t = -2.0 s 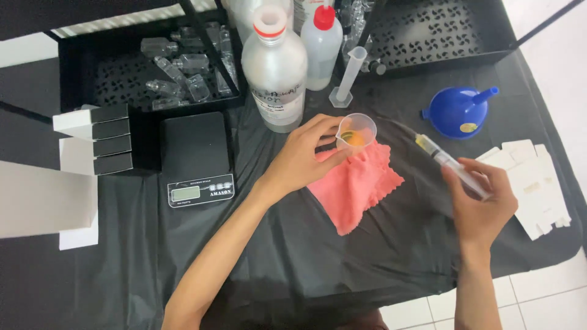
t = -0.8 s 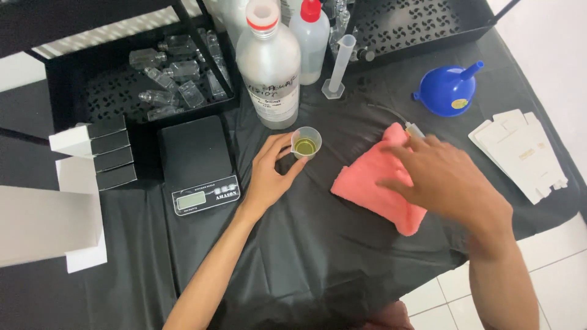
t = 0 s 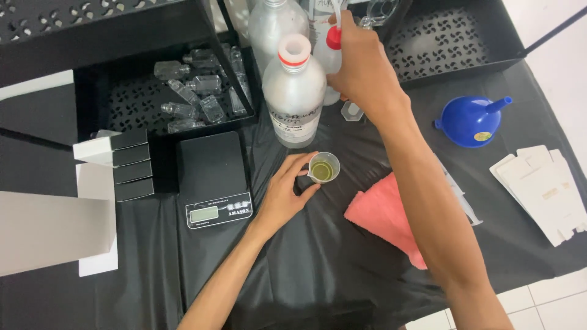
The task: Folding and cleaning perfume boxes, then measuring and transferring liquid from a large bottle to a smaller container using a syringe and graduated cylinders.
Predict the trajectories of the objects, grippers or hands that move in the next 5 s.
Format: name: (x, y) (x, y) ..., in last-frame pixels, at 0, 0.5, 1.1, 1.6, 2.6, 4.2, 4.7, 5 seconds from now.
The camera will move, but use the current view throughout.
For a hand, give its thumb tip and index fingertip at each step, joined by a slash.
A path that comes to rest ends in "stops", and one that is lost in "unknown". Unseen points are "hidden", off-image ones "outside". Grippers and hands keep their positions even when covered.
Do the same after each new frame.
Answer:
small clear plastic beaker: (323, 169) (323, 168) (322, 169) (321, 167) (326, 172) (322, 142) stops
plastic syringe with tube: (461, 200) (461, 200) (461, 200) (449, 159) (398, 149) (464, 103) (468, 110) (464, 114)
left hand: (319, 184)/(318, 153) (320, 185)/(319, 155) (321, 188)/(318, 154) (323, 184)/(317, 158) (323, 196)/(318, 162) (311, 174)/(310, 129) stops
right hand: (338, 75)/(332, 26) (332, 66)/(330, 7) (446, 175)/(459, 162) (453, 169)/(456, 157) (427, 137)/(483, 106) (524, 151)/(525, 144) (518, 160)/(523, 143) (518, 163)/(524, 150)

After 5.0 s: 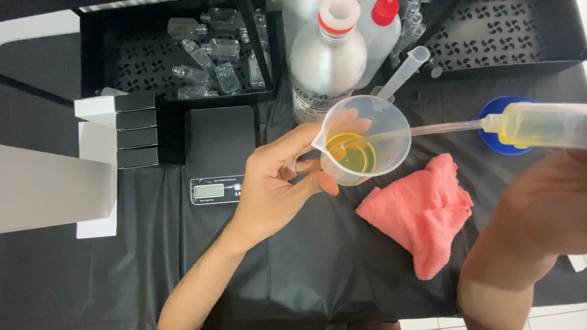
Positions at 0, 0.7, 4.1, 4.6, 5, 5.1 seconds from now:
small clear plastic beaker: (362, 139) (366, 142) (325, 127) (322, 144) (368, 170) (368, 170)
plastic syringe with tube: (543, 125) (540, 123) hidden hidden hidden (564, 93)
left hand: (342, 177)/(349, 124) (345, 177)/(352, 123) (307, 173)/(315, 104) (324, 190)/(308, 113) (365, 190)/(364, 146) (360, 187)/(361, 151)
right hand: (581, 189)/outside (572, 174)/(582, 167) unknown

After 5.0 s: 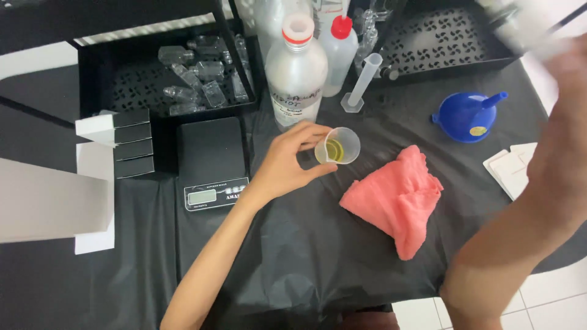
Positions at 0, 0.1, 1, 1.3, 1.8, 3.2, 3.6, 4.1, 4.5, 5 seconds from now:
small clear plastic beaker: (338, 148) (340, 150) (335, 158) (336, 158) (335, 158) (341, 160) stops
plastic syringe with tube: hidden (492, 79) (457, 157) (448, 175) stops
squeeze wash bottle with red cap: (338, 55) (338, 55) (338, 55) (334, 46) (331, 49) (393, 122) (416, 127) (411, 115) (393, 105) (395, 105)
clear plastic graduated cylinder: (362, 82) (362, 82) (362, 82) (362, 82) (362, 82) (362, 68) (374, 96) (320, 105) (283, 99) (292, 87)
left hand: (340, 169)/(335, 132) (338, 170)/(335, 139) (333, 175)/(335, 145) (333, 174)/(335, 145) (331, 174)/(334, 143) (360, 84)/(360, 77) (366, 109)/(369, 89) (332, 126)/(331, 104) (315, 124)/(314, 89) (309, 123)/(314, 87)

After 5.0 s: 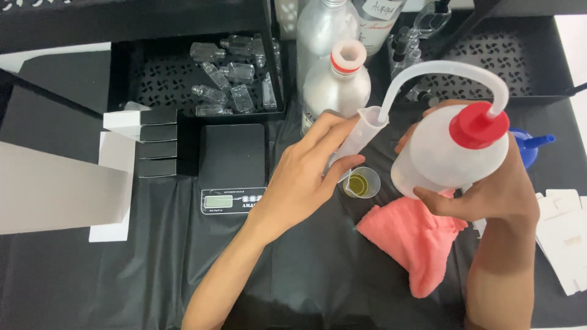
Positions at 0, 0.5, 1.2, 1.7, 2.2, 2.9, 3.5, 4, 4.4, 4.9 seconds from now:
squeeze wash bottle with red cap: (449, 150) (447, 143) stops
clear plastic graduated cylinder: (358, 139) (367, 149) hidden (316, 148) (319, 140) (330, 139) (327, 137) stops
left hand: (352, 156)/(366, 122) (366, 168)/(365, 133) (340, 172)/(357, 132) (339, 163)/(353, 132) (342, 163)/(354, 124) stops
right hand: (411, 191)/(425, 123) (403, 180)/(424, 115) (395, 169)/(448, 108) (396, 165)/(468, 106) (397, 166)/(462, 104) (394, 161)/(452, 102) (395, 163)/(456, 102) (394, 167)/(457, 105) (394, 164)/(459, 104) (393, 165)/(451, 105)

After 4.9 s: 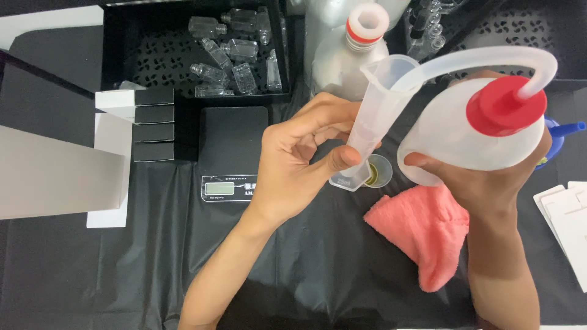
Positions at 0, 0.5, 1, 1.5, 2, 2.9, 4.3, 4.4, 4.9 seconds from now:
squeeze wash bottle with red cap: (472, 128) (473, 128) (475, 128) (475, 128) (476, 130) (458, 140) (463, 144) (459, 143) (498, 104)
clear plastic graduated cylinder: (373, 120) (374, 121) (374, 120) (373, 120) (375, 122) (363, 132) (363, 135) (367, 135) (367, 126)
left hand: (359, 154)/(372, 113) (360, 154)/(370, 115) (358, 157)/(369, 112) (358, 155)/(368, 110) (360, 156)/(369, 111) (354, 158)/(363, 124) (354, 162)/(363, 126) (356, 162)/(365, 124) (363, 142)/(368, 117)
right hand: (411, 157)/(482, 89) (412, 158)/(484, 90) (413, 155)/(489, 86) (413, 158)/(493, 89) (415, 162)/(508, 96) (402, 167)/(465, 99) (405, 171)/(472, 101) (405, 171)/(469, 101) (463, 106)/(503, 72)

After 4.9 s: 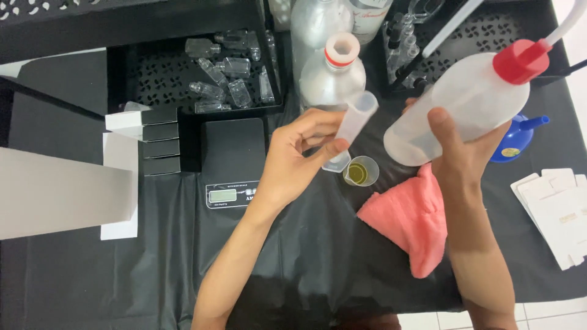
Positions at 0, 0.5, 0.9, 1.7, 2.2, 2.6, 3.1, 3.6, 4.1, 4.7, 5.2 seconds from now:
squeeze wash bottle with red cap: (463, 103) (402, 94) (390, 74) (384, 86) (377, 52) (382, 66) stops
clear plastic graduated cylinder: (350, 128) (340, 127) (355, 139) (352, 136) (356, 137) (355, 135) (369, 140) (399, 146) (404, 144) (400, 141) (406, 141)
left hand: (348, 142)/(351, 120) (342, 144)/(342, 119) (352, 154)/(355, 128) (351, 151)/(353, 127) (354, 151)/(356, 129) (356, 148)/(354, 128) (374, 155)/(364, 133) (375, 198)/(363, 143) (362, 185)/(347, 145) (366, 190)/(364, 154) (365, 191)/(365, 160)
right hand: (433, 106)/(467, 74) (374, 94)/(412, 64) (360, 79)/(392, 53) (361, 88)/(391, 63) (361, 66)/(395, 20) (388, 157)/(427, 101) (359, 170)/(376, 120) (386, 153)/(399, 134) (398, 145)/(400, 135) (397, 142)/(382, 135) (400, 139)/(387, 136)

